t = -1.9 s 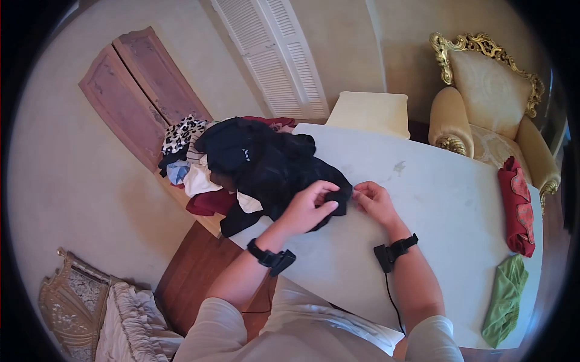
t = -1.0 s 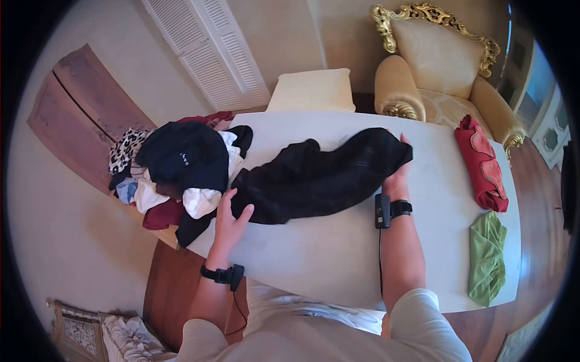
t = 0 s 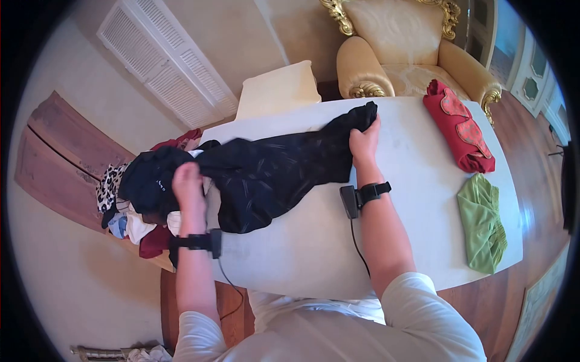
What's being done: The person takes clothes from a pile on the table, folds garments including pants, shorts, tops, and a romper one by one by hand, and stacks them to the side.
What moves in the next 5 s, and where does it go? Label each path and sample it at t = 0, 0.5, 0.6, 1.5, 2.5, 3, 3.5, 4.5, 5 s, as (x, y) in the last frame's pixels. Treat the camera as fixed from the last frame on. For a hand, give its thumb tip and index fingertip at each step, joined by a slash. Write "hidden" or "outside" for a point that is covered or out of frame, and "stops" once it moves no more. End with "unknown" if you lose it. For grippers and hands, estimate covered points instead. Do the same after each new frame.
black patterned pants: (276, 172) (290, 183) (289, 186) (265, 210) (252, 204) (264, 207) (227, 262) (288, 178) (319, 231)
left hand: (193, 164)/(195, 163) (246, 185)/(246, 182) (265, 184)/(264, 178) (217, 192)/(220, 195) (186, 207)/(181, 202) (255, 176)/(246, 166) (221, 237)/(222, 232) (183, 212)/(209, 188) (237, 264)/(256, 261)
right hand: (354, 130)/(375, 112) (335, 122)/(332, 116) (326, 130)/(323, 121) (301, 170)/(285, 161) (293, 185)/(280, 171) (291, 207)/(270, 192) (263, 274)/(234, 261) (352, 237)/(338, 220) (335, 320)/(326, 308)

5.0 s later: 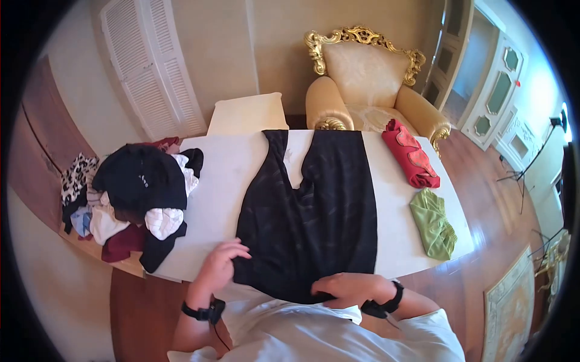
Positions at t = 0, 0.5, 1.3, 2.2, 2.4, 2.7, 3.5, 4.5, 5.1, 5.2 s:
black patterned pants: (306, 226) (252, 228) (257, 238) (262, 237) (271, 236) (274, 236) (279, 238) (286, 234) (281, 231) (281, 229)
left hand: (226, 261)/(246, 257) (182, 259)/(175, 239) (219, 267)/(197, 243) (217, 268)/(196, 244) (217, 268)/(197, 244) (218, 271)/(197, 243) (213, 264)/(205, 229) (209, 209)/(208, 210) (194, 203)/(191, 204) (192, 199)/(190, 200)
right hand: (327, 305)/(315, 296) (291, 243)/(282, 214) (281, 174)/(272, 169) (323, 113)/(320, 114) (331, 139)/(337, 133) (346, 171)/(352, 157) (362, 161)/(360, 157) (383, 141)/(388, 139) (379, 148)/(379, 143) (388, 144)/(388, 138)

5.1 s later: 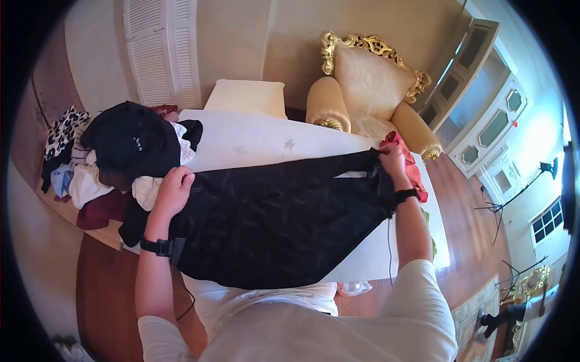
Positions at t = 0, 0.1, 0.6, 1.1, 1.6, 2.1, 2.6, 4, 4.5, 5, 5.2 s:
black patterned pants: (276, 219) (278, 217) (285, 225) (277, 228) (277, 222) (293, 233) (296, 230) (262, 210) (255, 215) (259, 215) (262, 211)
left hand: (191, 176)/(188, 177) (191, 172)/(188, 173) (201, 188)/(198, 188) (208, 187)/(201, 187) (199, 183)/(198, 186) (219, 250)/(214, 237) (202, 213)/(197, 207) (218, 222)/(197, 198) (174, 274)/(171, 268) (208, 296)/(206, 280) (166, 302)/(173, 288)
right hand: (379, 156)/(380, 151) (390, 154)/(390, 148) (400, 196)/(398, 191) (389, 194)/(389, 189) (415, 158)/(415, 154) (406, 219)/(405, 215) (416, 168)/(417, 167) (332, 168)/(344, 150) (343, 183)/(355, 164) (350, 166)/(361, 156) (357, 166)/(367, 157)

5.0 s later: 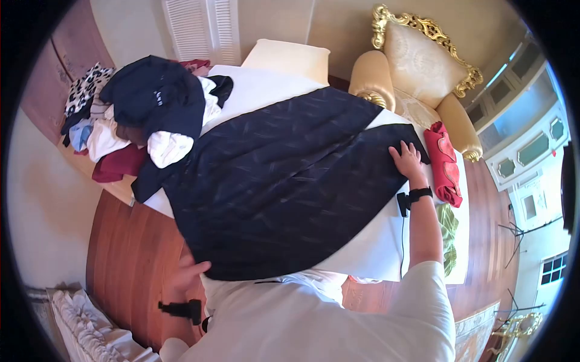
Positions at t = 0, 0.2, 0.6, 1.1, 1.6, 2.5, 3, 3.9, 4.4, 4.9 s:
black patterned pants: (281, 186) (285, 183) (276, 194) (268, 201) (254, 203) (269, 199) (262, 201) (278, 183) (287, 189) (277, 198)
left hand: (210, 264)/(213, 246) (166, 266)/(176, 250) (165, 271)/(171, 253) (177, 285)/(180, 269) (176, 279)/(179, 261) (202, 276)/(210, 271) (214, 282)/(219, 266) (181, 241)/(201, 236) (140, 218)/(151, 204) (130, 228)/(138, 214)
right hand: (390, 149)/(403, 141) (397, 150)/(409, 143) (406, 170)/(412, 158) (318, 169)/(319, 144) (409, 189)/(417, 178) (356, 153)/(375, 138) (324, 176)/(320, 145) (246, 270)/(226, 257) (245, 290)/(226, 274) (245, 299)/(231, 284)

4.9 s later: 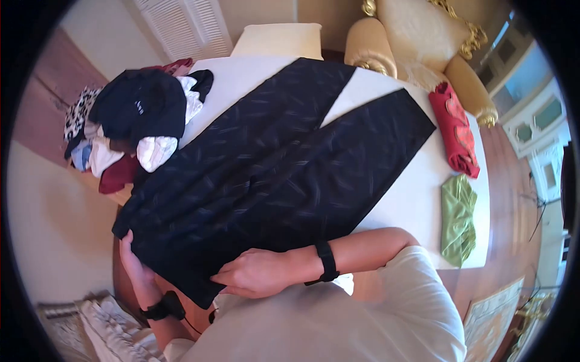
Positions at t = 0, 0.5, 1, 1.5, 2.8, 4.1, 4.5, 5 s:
black patterned pants: (263, 186) (236, 192) (242, 189) (249, 181) (251, 192) (226, 174) (218, 173) (243, 170)
left hand: (128, 233)/(135, 219) (116, 241)/(122, 229) (115, 232)/(123, 219) (144, 238)/(140, 228) (167, 273)/(172, 263) (175, 242)/(175, 237) (164, 243)/(165, 235) (190, 237)/(184, 219)
right hand: (230, 294)/(219, 279) (200, 304)/(194, 289) (207, 292)/(212, 283) (207, 285)/(217, 278) (418, 135)/(423, 139) (282, 68)/(278, 63) (280, 56)/(277, 52) (292, 58)/(284, 56)

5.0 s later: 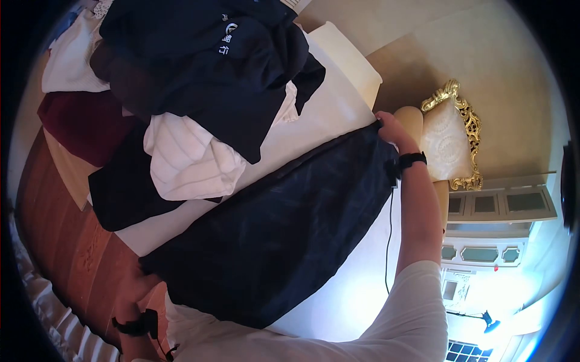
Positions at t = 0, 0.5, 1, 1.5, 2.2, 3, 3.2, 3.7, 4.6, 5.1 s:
black patterned pants: (281, 231) (281, 236) (368, 300) (375, 290) (351, 277) (371, 292) (390, 301) (456, 307) (452, 307) (430, 289)
left hand: (167, 275)/(158, 242) (129, 282)/(125, 256) (78, 275)/(73, 254) (268, 241)/(266, 198) (259, 283)/(257, 263) (255, 194)/(252, 177) (265, 178)/(280, 152) unknown
right hand: (380, 129)/(373, 116) (416, 155)/(420, 152) (457, 249)/(457, 244) (445, 303)/(446, 293) (433, 305)/(434, 300) (442, 305)/(440, 300) (450, 308)/(447, 303) (468, 303)/(465, 297) (477, 307)/(476, 300) (469, 318)/(469, 312)

